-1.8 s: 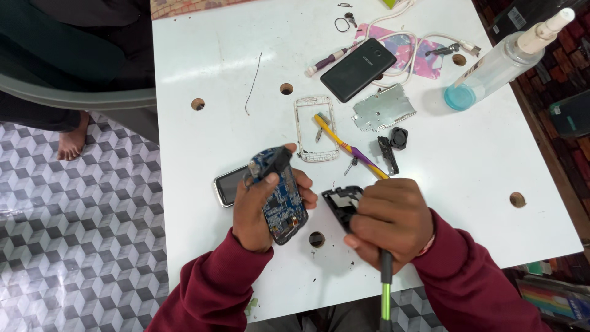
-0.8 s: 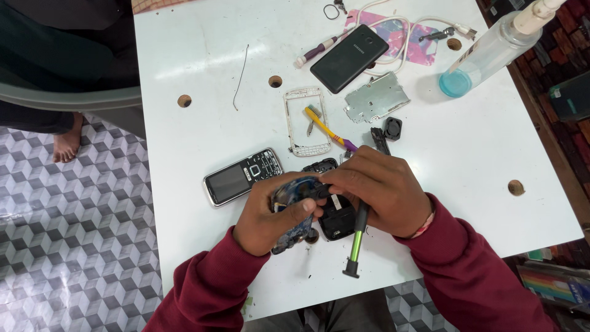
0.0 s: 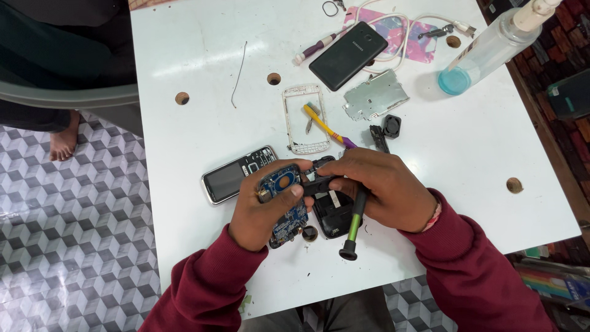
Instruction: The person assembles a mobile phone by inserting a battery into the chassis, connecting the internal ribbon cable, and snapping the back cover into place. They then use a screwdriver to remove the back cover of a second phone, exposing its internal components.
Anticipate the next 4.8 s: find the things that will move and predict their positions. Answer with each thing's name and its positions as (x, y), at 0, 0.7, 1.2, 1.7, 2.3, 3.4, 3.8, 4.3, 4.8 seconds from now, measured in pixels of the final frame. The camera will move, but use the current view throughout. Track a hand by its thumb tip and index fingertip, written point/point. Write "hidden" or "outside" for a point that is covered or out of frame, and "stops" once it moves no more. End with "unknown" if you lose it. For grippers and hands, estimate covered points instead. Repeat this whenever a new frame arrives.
blue phone circuit board: (284, 204) (283, 202) (282, 201) (282, 200) (280, 201) (279, 201) (277, 198) stops
green and black screwdriver: (360, 205) (342, 200) (346, 198) (361, 195) (390, 204) (342, 185) (336, 175) (330, 175) (330, 175)
small black speaker module: (318, 185) hidden hidden (364, 219) (395, 226) (339, 215) stops
left hand: (299, 189)/(308, 167) (298, 190)/(306, 164) (297, 190)/(304, 165) (296, 185)/(302, 162) (295, 182)/(299, 161) (294, 181)/(299, 162) (291, 179)/(293, 159) (283, 175)/(284, 152) (285, 174)/(286, 152)
right hand: (333, 186)/(324, 170) (350, 206)/(340, 202) (347, 210)/(334, 200) (370, 199)/(342, 197) (376, 210)/(366, 217) (356, 195)/(342, 181) (356, 183)/(350, 154) (346, 225)/(336, 205) (351, 225)/(332, 203)

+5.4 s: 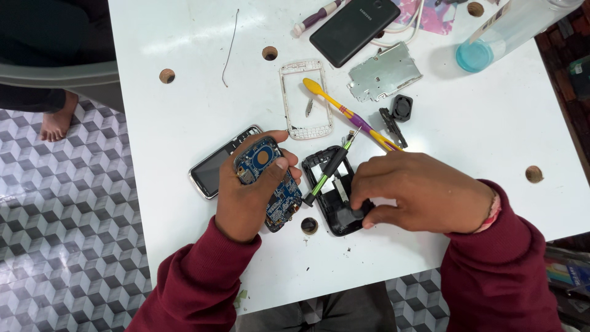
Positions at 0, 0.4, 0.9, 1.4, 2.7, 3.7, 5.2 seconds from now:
black phone back housing: (334, 191) (334, 191) (334, 191) (328, 202) stops
small black speaker module: (348, 216) (344, 222) (338, 226) (337, 235) (341, 233) (339, 238) (341, 233)
right hand: (364, 228)/(357, 206) (361, 241)/(352, 219) (354, 243)/(348, 224) (354, 251)/(346, 236) (355, 232)/(348, 225) (351, 252)/(336, 233) (376, 235)/(346, 234)

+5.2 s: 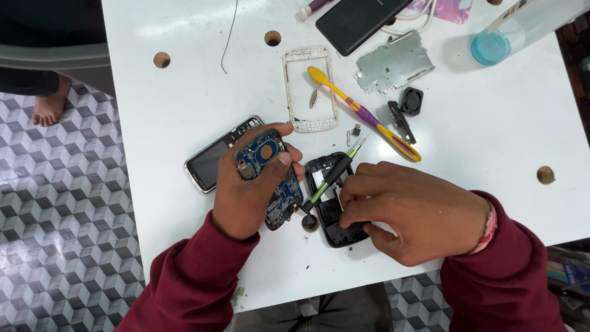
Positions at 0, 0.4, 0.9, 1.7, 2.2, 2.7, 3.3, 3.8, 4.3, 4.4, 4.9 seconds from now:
small black speaker module: (346, 230) (349, 230) (347, 233) (351, 240) (353, 242) (354, 244) (349, 242) (334, 244) (334, 246) (334, 245) (331, 228)
right hand: (381, 232)/(351, 230) (361, 242)/(344, 230) (363, 240)/(361, 238) (362, 236)/(359, 236) (370, 235)/(356, 240) (374, 236)/(352, 239) (378, 232)/(361, 233) (357, 267)/(332, 240) (349, 255)/(338, 243) (348, 252)/(333, 240) (346, 232)/(325, 222)

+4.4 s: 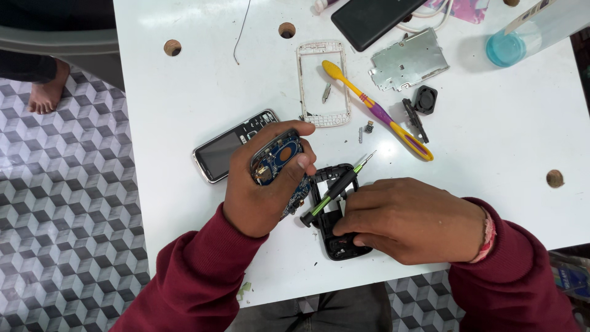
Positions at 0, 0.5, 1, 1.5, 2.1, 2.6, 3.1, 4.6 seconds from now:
blue phone circuit board: (282, 173) (284, 173) (298, 179) (316, 205) (312, 207) (314, 208) (314, 212) (304, 181)
small black speaker module: (345, 241) (343, 223) (373, 181) (350, 159) (332, 167) (330, 167) (328, 169) (372, 171)
left hand: (308, 156)/(310, 132) (309, 157)/(313, 132) (311, 162)/(315, 128) (341, 189)/(341, 179) (343, 192)/(342, 178) (343, 196)/(343, 181) (340, 191)/(339, 185) (311, 157)/(314, 152)
right hand: (359, 248)/(344, 236) (359, 228)/(338, 217) (386, 178)/(370, 162) (374, 174)/(363, 163) (352, 176)/(345, 163) (352, 179)/(345, 163) (348, 180)/(341, 164) (393, 173)/(372, 156)

